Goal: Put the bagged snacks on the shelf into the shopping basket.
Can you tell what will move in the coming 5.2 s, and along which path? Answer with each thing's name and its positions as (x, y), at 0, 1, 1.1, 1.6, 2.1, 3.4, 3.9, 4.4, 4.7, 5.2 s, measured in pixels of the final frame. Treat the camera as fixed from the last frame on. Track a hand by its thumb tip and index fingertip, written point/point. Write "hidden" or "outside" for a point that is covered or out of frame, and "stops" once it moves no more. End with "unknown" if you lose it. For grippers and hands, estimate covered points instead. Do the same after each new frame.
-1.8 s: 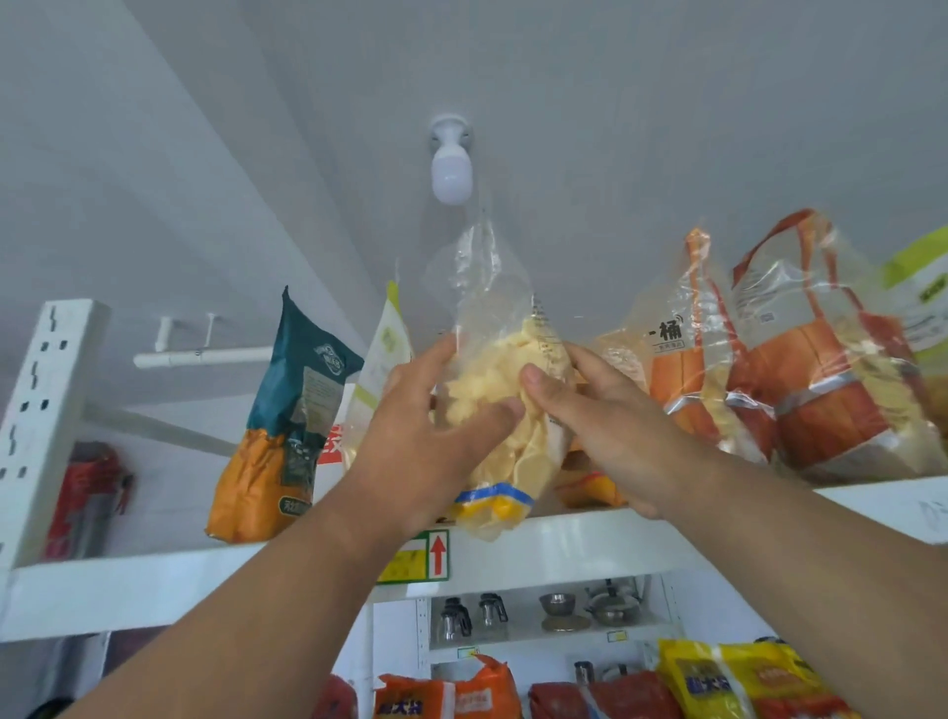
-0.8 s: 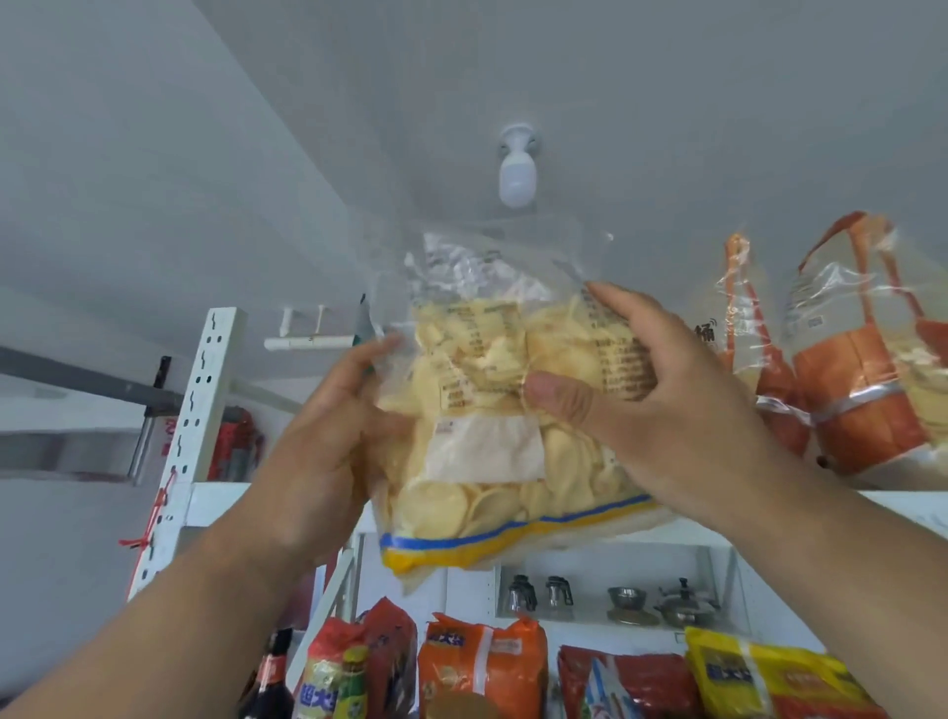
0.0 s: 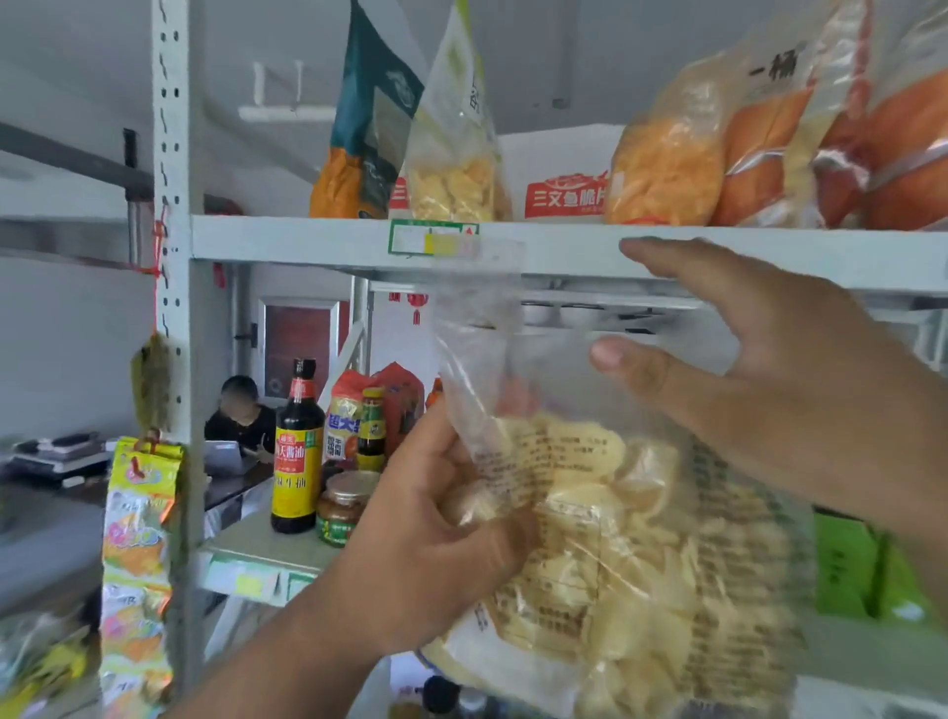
clear bag of potato chips: (622, 534) outside outside outside outside outside outside outside outside hidden
left hand: (529, 508)/(516, 416) (483, 626)/(473, 547) (480, 658)/(519, 587) (506, 640)/(505, 652) outside outside outside outside outside (371, 649)/(375, 630)
right hand: (589, 342)/(612, 238) (587, 607)/(613, 606) (556, 622)/(580, 607) (545, 664)/(534, 605) outside outside outside outside outside (386, 665)/(386, 654)

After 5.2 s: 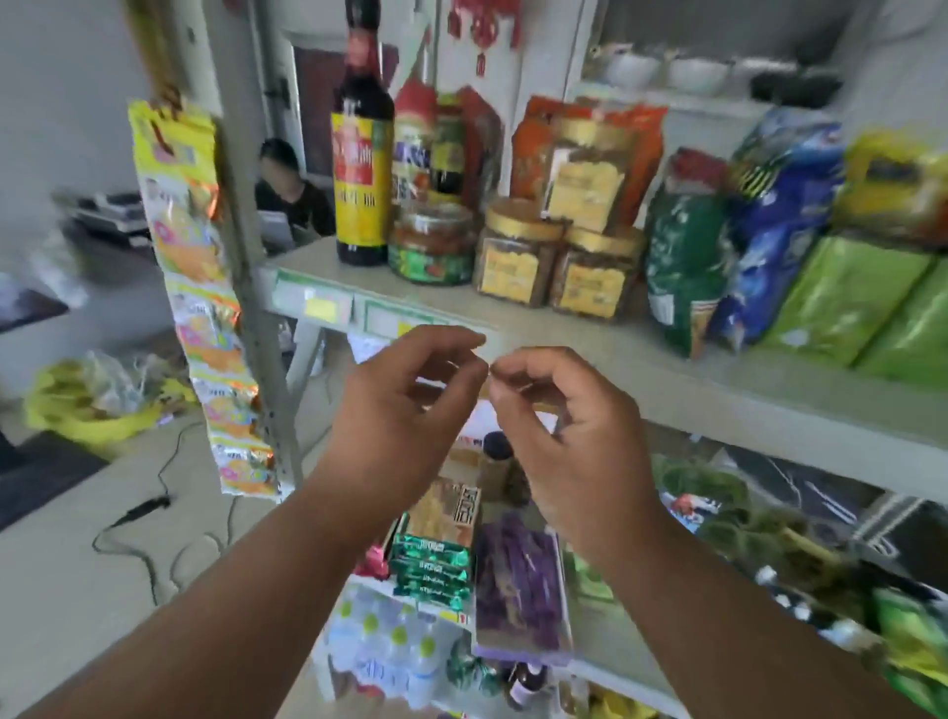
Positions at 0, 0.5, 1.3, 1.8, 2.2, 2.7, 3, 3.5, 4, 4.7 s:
left hand: (477, 369)/(485, 348) outside outside outside unknown
right hand: (498, 384)/(498, 374) outside outside outside unknown

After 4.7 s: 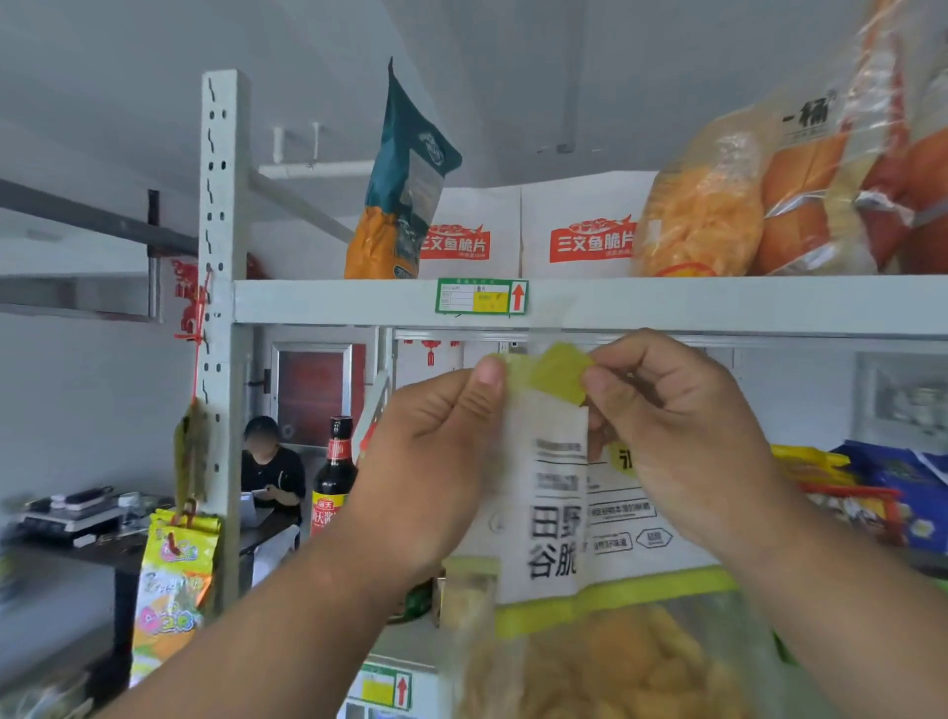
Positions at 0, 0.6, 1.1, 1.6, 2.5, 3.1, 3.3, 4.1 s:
white and lime-green snack bag: (592, 563) (594, 607) (613, 597) (617, 600) (607, 715) outside outside outside
left hand: (481, 365)/(533, 410) (535, 434)/(592, 385) (549, 428)/(532, 369) (546, 414)/(535, 394) (539, 474)/(572, 460) (427, 685)/(441, 676) outside outside
right hand: (586, 377)/(579, 385) (612, 427)/(638, 416) (697, 411)/(668, 402) (656, 421)/(657, 414) (574, 438)/(575, 420) (499, 718)/(524, 715) outside outside

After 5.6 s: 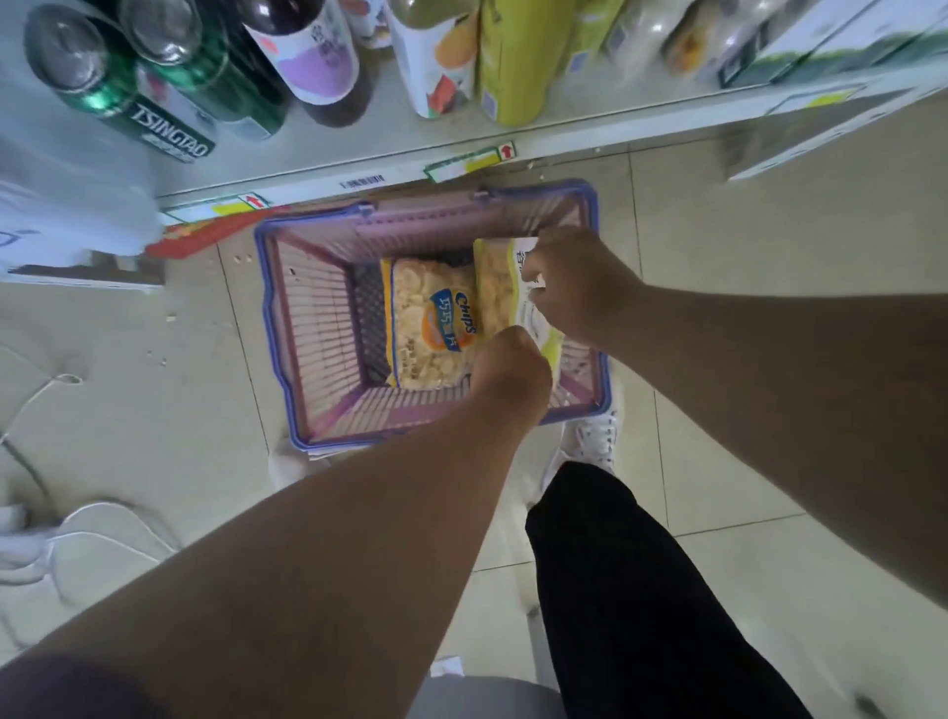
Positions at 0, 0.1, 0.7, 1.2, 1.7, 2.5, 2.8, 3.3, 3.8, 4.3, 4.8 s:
white and lime-green snack bag: (511, 293) (516, 302) (520, 325) stops
right hand: (541, 282)/(531, 274) (543, 305)/(532, 281) unknown

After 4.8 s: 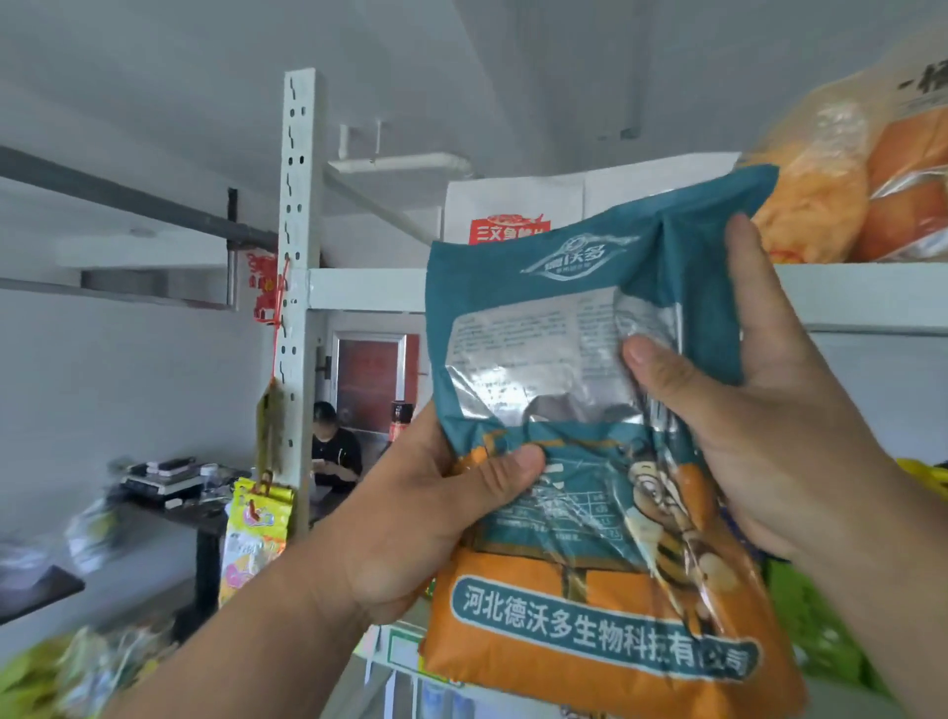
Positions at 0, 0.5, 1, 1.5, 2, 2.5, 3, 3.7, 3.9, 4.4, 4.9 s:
teal and orange bag: (600, 445) (522, 558) (532, 608) (497, 686) outside outside outside outside outside outside outside
left hand: (539, 460)/(535, 401) (475, 458)/(482, 453) (517, 511)/(516, 519) (463, 572)/(479, 563) (443, 662)/(439, 653) outside outside outside outside outside outside
right hand: (636, 341)/(741, 201) (592, 485)/(662, 358) (552, 527)/(573, 438) (527, 541)/(530, 465) outside/(509, 717) outside outside outside outside outside outside

